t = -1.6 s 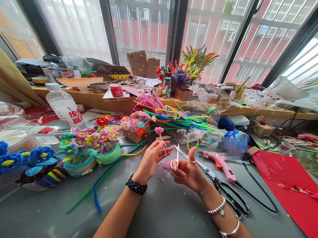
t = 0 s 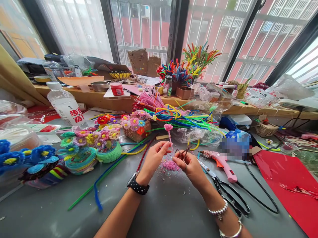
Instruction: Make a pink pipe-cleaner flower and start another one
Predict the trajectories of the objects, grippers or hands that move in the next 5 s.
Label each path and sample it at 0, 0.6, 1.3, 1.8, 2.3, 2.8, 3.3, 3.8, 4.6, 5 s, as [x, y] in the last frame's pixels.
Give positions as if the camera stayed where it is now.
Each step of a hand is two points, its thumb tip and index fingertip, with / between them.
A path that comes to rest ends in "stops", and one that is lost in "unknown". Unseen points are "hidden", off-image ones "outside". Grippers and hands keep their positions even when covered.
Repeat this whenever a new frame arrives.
pink pipe-cleaner flower: [170, 136] [169, 135] [173, 137] [177, 137] [174, 136] [175, 136] [180, 139] [177, 139] [175, 137] [175, 136]
small silver scissors: [183, 155] [177, 158] [175, 160] [177, 160] [177, 160] stops
left hand: [170, 144]/[173, 146] [175, 149]/[174, 146] [176, 152]/[176, 142] [178, 152]/[176, 158] [176, 151]/[175, 155] [176, 150]/[175, 156] [175, 150]/[174, 160] stops
right hand: [174, 158]/[176, 162] [175, 161]/[172, 172] [167, 166]/[175, 175] [170, 163]/[176, 173] [169, 162]/[179, 173] [170, 162]/[179, 173] [172, 165]/[175, 175] [173, 163]/[175, 175] stops

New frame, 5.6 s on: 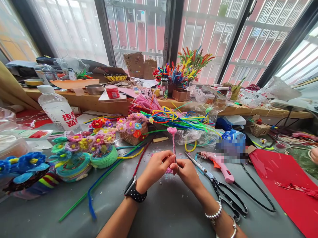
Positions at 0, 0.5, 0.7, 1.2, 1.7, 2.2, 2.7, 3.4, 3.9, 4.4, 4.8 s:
pink pipe-cleaner flower: [173, 139] [172, 137] [172, 139] [181, 142] [181, 142] [176, 141] [176, 141] [179, 141] [177, 141] [179, 140] [179, 142]
left hand: [175, 157]/[172, 167] [172, 154]/[174, 158] [173, 155]/[173, 160] [174, 160]/[175, 164] [177, 162]/[176, 165] [177, 162]/[175, 165] [174, 160]/[175, 164] [178, 161]/[177, 167] [176, 160]/[176, 166] [175, 158]/[176, 162] [177, 160]/[177, 166]
right hand: [171, 163]/[174, 175] [171, 162]/[174, 175] [172, 162]/[173, 174] [173, 161]/[176, 171] [174, 160]/[178, 171] [172, 160]/[183, 172] [172, 160]/[176, 173] [174, 161]/[177, 171] [172, 160]/[184, 171] [174, 159]/[179, 169] [173, 159]/[183, 170]

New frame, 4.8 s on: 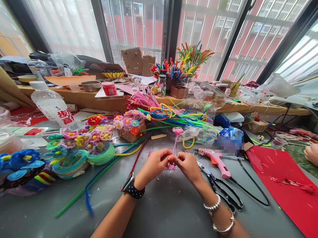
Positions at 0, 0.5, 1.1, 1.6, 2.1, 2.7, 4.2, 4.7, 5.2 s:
pink pipe-cleaner flower: [176, 139] [175, 139] [175, 140] [176, 141] [176, 142] [163, 134] [160, 161] [161, 164] [159, 160]
small silver scissors: [177, 153] [177, 154] [177, 153] [178, 153] [177, 153] [177, 154] hidden [171, 158] [168, 157]
left hand: [174, 156]/[174, 162] [174, 156]/[174, 164] [174, 157]/[175, 165] [174, 158]/[174, 166] [174, 158]/[175, 167] [167, 147]/[168, 151] [167, 148]/[167, 143] [170, 151]/[172, 153] [166, 147]/[169, 149]
right hand: [170, 156]/[180, 167] [170, 155]/[176, 167] [171, 154]/[179, 167] [172, 154]/[178, 166] [171, 154]/[176, 167] [167, 157]/[171, 166] unknown

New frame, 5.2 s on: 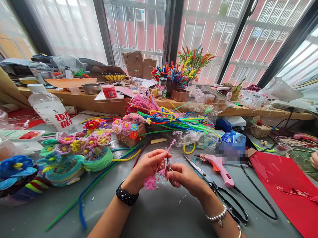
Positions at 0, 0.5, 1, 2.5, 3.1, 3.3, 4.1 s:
small silver scissors: [168, 165] [174, 160] [174, 159] [173, 160] [173, 159] [172, 159] [174, 157]
left hand: [166, 154]/[169, 155] [168, 154]/[168, 153] [173, 158]/[172, 158] [169, 156]/[172, 161] [170, 157]/[172, 163] [170, 156]/[171, 162] [171, 158]/[170, 165]
right hand: [166, 175]/[169, 181] [175, 166]/[171, 174] [170, 166]/[170, 173] [174, 165]/[167, 175] [172, 164]/[167, 177] [172, 163]/[171, 179] [171, 162]/[171, 176]

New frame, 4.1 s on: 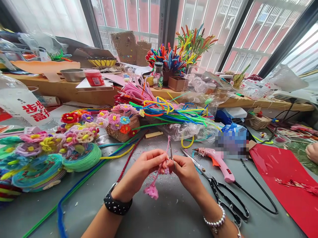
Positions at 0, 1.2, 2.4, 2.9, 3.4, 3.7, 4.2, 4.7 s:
pink pipe-cleaner flower: [158, 172] [159, 180] [160, 179] stops
right hand: [168, 161]/[168, 175] [173, 158]/[176, 172] [170, 165]/[169, 175] [171, 159]/[175, 172] [173, 164]/[167, 174] [171, 161]/[169, 174] [173, 163]/[168, 177] [176, 164]/[167, 174]

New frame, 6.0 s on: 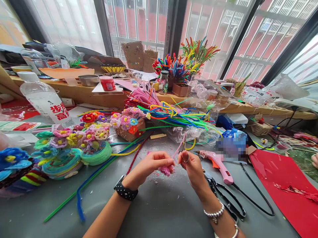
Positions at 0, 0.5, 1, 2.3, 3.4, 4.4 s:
pink pipe-cleaner flower: [172, 159] [170, 151] stops
small silver scissors: [184, 149] [174, 155] [174, 153] [176, 154] [174, 154] [177, 154]
left hand: [174, 160]/[173, 168] [171, 154]/[171, 161] [171, 154]/[169, 161] [172, 154]/[173, 160] [172, 156]/[172, 165] [170, 153]/[172, 161]
right hand: [185, 152]/[180, 166] [177, 163]/[174, 171] [172, 161]/[173, 172] [178, 158]/[173, 168] [170, 159]/[175, 172] [177, 159]/[174, 169]

